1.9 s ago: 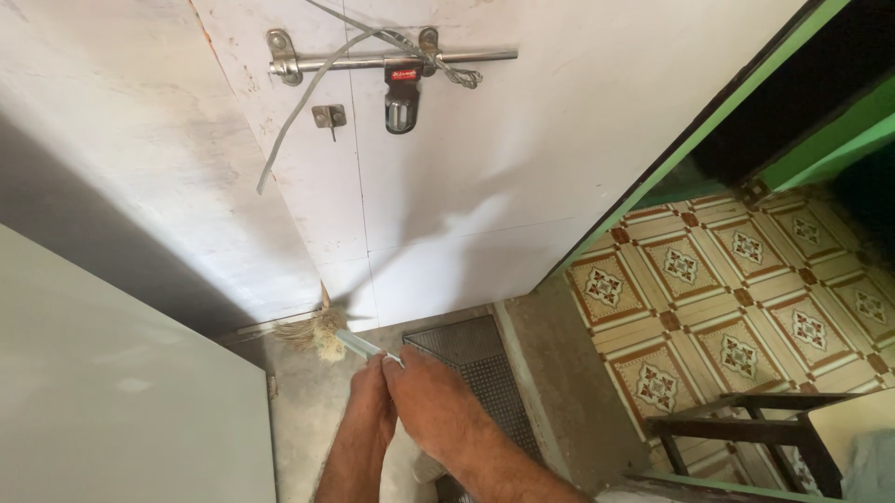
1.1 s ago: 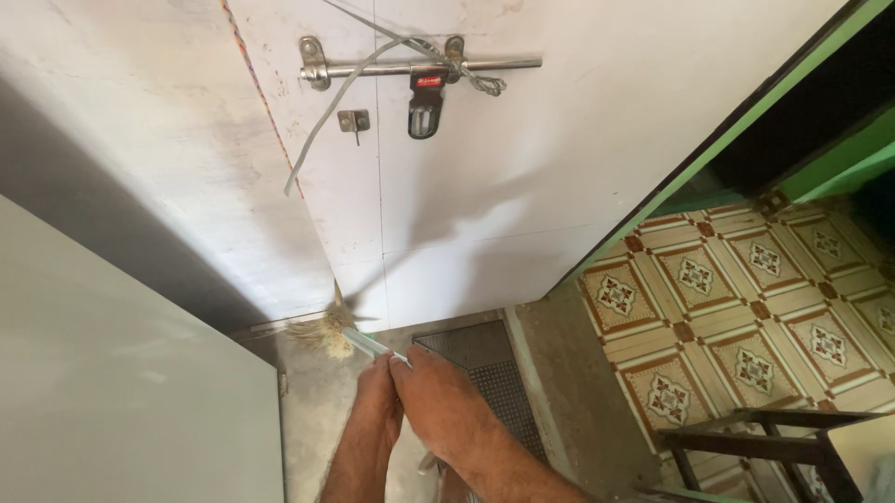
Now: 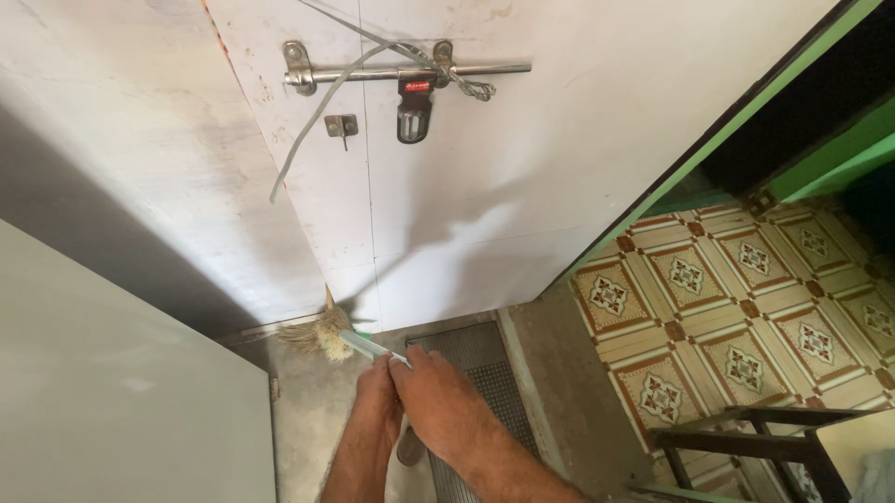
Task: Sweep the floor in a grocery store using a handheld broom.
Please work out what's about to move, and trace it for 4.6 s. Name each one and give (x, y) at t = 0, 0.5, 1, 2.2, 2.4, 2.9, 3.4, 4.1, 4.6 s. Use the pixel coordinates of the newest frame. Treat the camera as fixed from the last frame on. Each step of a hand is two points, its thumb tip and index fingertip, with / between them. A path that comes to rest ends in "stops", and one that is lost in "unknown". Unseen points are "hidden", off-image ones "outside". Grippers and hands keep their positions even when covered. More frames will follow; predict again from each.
grey-handled broom with green tip: (355, 340) (352, 337) (359, 331) (347, 344) (302, 358) (257, 370) (257, 362) (250, 342) (238, 332)
left hand: (385, 354)/(404, 356) (381, 350)/(401, 351) (387, 345)/(407, 352) (382, 347)/(400, 358) (342, 360)/(362, 364) (293, 366)/(321, 365) (289, 355)/(313, 346) (275, 329)/(299, 319) (269, 324)/(294, 317)
right hand: (406, 388)/(403, 370) (399, 380)/(402, 364) (408, 360)/(406, 352) (390, 369)/(382, 355) (348, 378)/(334, 363) (318, 395)/(295, 373) (296, 371)/(278, 359) (281, 336)/(253, 317) (275, 329)/(255, 312)

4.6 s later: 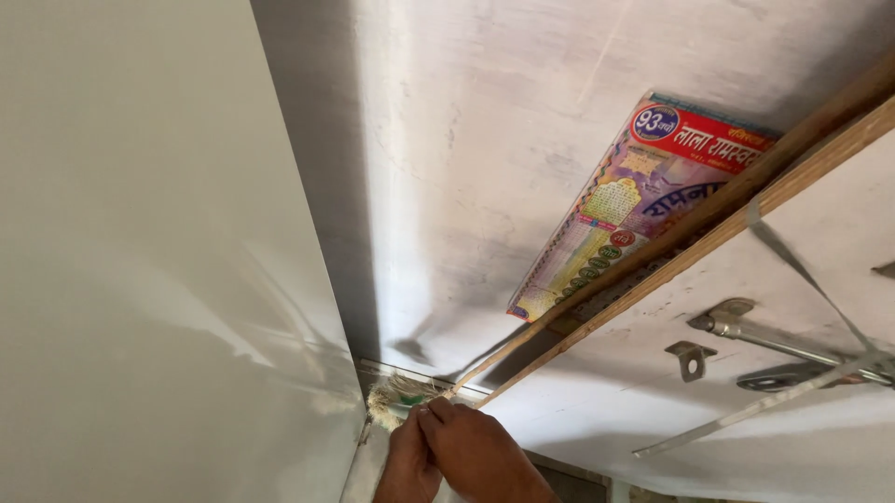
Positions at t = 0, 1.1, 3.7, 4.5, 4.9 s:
grey-handled broom with green tip: (394, 412) (407, 400) (400, 453) outside outside
left hand: (415, 406)/(438, 411) (427, 380)/(446, 384) (438, 473)/(444, 493) outside outside
right hand: (440, 445)/(428, 414) (461, 432)/(443, 398) (409, 473)/(418, 490) outside outside

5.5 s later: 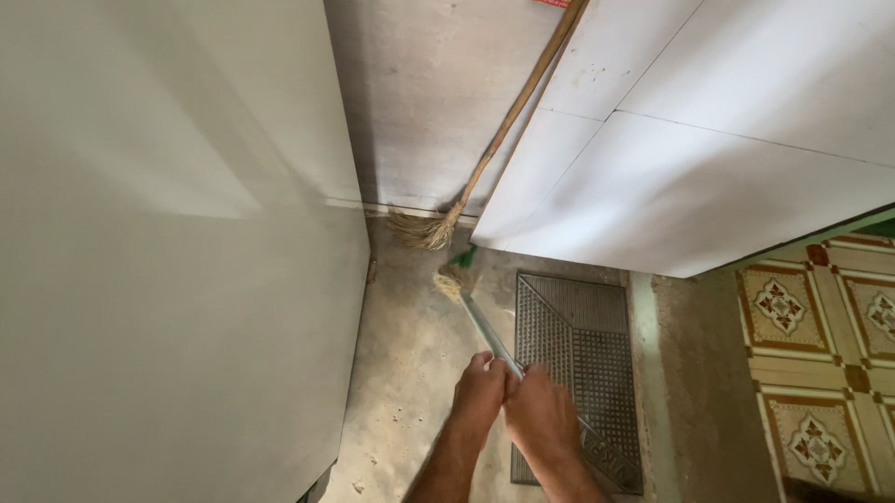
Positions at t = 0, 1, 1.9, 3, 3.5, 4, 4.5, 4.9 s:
grey-handled broom with green tip: (470, 305) (479, 296) (435, 336) (415, 360) (473, 385) (436, 474) outside outside
left hand: (500, 363)/(491, 354) (456, 341)/(441, 328) (442, 362)/(429, 350) (447, 368)/(433, 357) (440, 416)/(424, 399) (439, 497)/(428, 473) outside outside
right hand: (511, 376)/(529, 382) (508, 405)/(512, 368) (465, 428)/(475, 396) (475, 488)/(472, 444) (505, 501)/(522, 466) outside outside outside

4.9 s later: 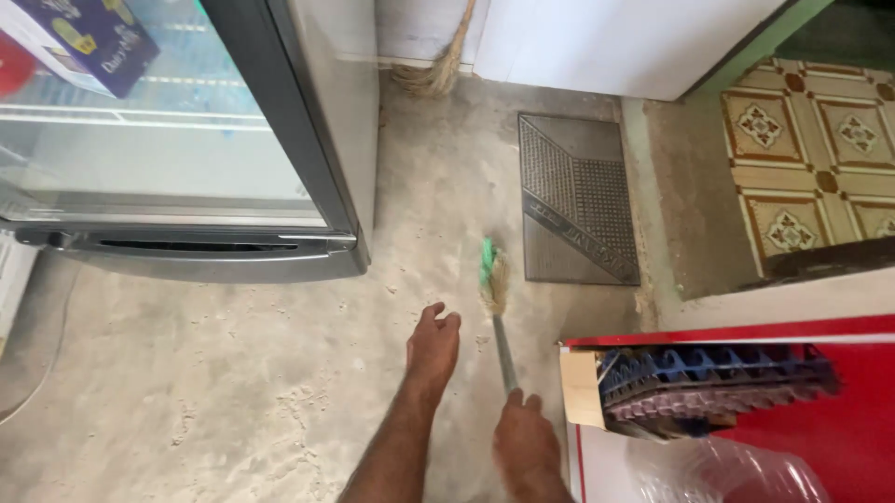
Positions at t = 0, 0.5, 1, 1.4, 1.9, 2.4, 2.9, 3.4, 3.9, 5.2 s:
grey-handled broom with green tip: (498, 321) (389, 347) (339, 357) (381, 340) (238, 398) (224, 388) (259, 349) (194, 371) (171, 406) outside
left hand: (456, 316)/(439, 304) (422, 354)/(411, 340) (361, 370)/(354, 354) (354, 380)/(347, 363) (298, 406)/(295, 391) (276, 422)/(273, 410) (288, 404)/(292, 384) (248, 410)/(251, 390) (247, 425)/(247, 410) outside/(145, 486)
right hand: (511, 430)/(523, 394) (442, 484)/(440, 436) (397, 475)/(404, 427) (419, 469)/(427, 412) (320, 485)/(321, 457) (292, 497)/(299, 442) (302, 476)/(309, 416) (299, 451)/(280, 416) (260, 491)/(264, 461) outside

